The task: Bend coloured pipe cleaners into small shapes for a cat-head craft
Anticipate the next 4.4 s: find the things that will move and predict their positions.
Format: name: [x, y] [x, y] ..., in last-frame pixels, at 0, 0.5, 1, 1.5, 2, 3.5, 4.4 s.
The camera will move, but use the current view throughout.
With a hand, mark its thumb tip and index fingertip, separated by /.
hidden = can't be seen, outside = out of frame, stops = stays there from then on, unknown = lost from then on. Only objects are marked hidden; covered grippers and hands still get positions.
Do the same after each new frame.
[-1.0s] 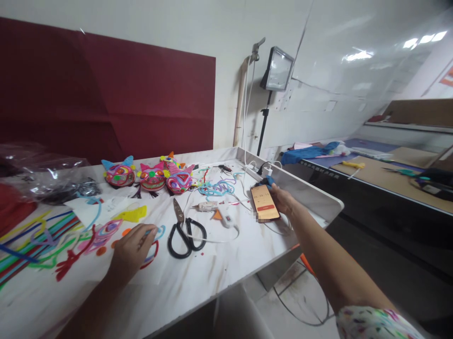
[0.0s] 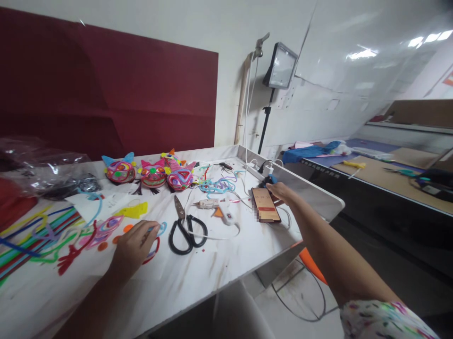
left hand: [156, 226]/[159, 229] [157, 227]/[160, 230] [155, 225]/[157, 230] [155, 227]/[157, 230] [156, 228]/[160, 231] [159, 227]/[159, 237] [160, 234]/[161, 242]

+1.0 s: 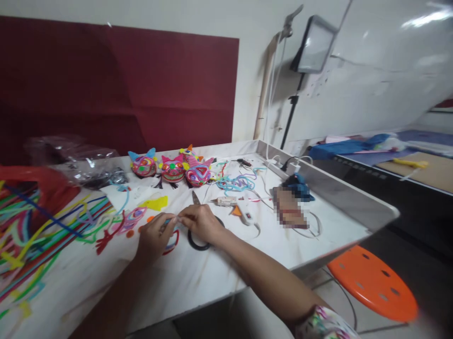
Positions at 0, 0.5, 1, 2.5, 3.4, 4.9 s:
left hand: [175, 218]/[177, 223] [175, 220]/[177, 223] [176, 221]/[180, 225] [179, 221]/[178, 229] [180, 227]/[181, 235] [175, 224]/[177, 231]
right hand: [180, 220]/[174, 226] [183, 224]/[182, 222] [182, 224]/[182, 225] [175, 225]/[181, 222] [190, 228]/[186, 233] [182, 226]/[180, 230]

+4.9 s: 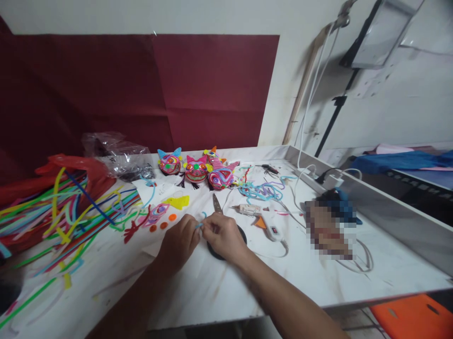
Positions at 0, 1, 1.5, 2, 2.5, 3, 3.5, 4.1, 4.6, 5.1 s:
light blue pipe cleaner: [200, 223] [201, 230] [199, 224] [202, 218] [199, 224] [202, 217] [202, 226] [207, 216] [216, 212] [221, 214]
left hand: [197, 227]/[198, 234] [200, 226]/[201, 230] [195, 224]/[200, 227] [195, 226]/[200, 228] [195, 224]/[198, 229] [194, 227]/[201, 225] [197, 223]/[203, 224] [199, 223]/[206, 221] [210, 210]/[213, 213] [221, 207]/[220, 211]
right hand: [204, 229]/[202, 234] [205, 232]/[205, 233] [201, 223]/[201, 227] [205, 226]/[202, 233] [204, 226]/[200, 229] [206, 228]/[204, 239] [206, 223]/[201, 229] [209, 221]/[203, 223] [219, 212]/[214, 217] [224, 208]/[222, 208]

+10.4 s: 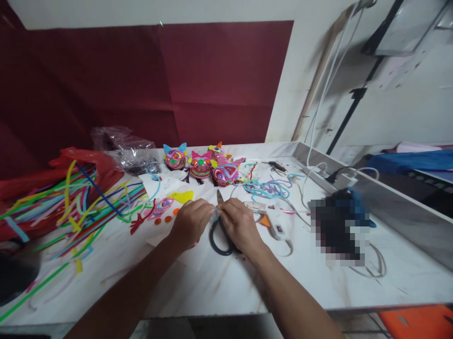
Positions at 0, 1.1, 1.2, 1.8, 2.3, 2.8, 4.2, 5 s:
light blue pipe cleaner: [215, 214] [214, 216] [214, 215] [223, 205] [223, 205] [222, 208] [224, 209] [220, 209]
left hand: [213, 208]/[214, 214] [211, 208]/[214, 214] [212, 209]/[215, 216] [218, 201]/[220, 206] [219, 201]/[219, 207] [219, 203]/[221, 206] [220, 202]/[224, 205] [219, 205]/[219, 209]
right hand: [220, 209]/[214, 213] [218, 212]/[207, 211] [218, 212]/[208, 214] [225, 203]/[220, 205] [223, 205]/[219, 203] [225, 205]/[222, 205] [226, 202]/[225, 203] [225, 205]/[223, 207]

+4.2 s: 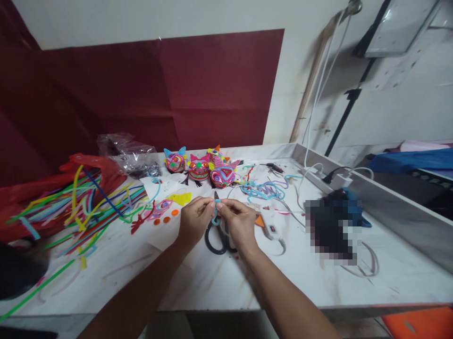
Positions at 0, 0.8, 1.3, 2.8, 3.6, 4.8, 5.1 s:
left hand: [213, 203]/[217, 206] [212, 206]/[213, 209] [207, 210]/[209, 214] [206, 208]/[207, 211] [207, 211]/[209, 214] [205, 210]/[208, 212] [208, 208]/[209, 210]
right hand: [218, 202]/[217, 203] [216, 205]/[215, 207] [212, 210]/[208, 208] stops

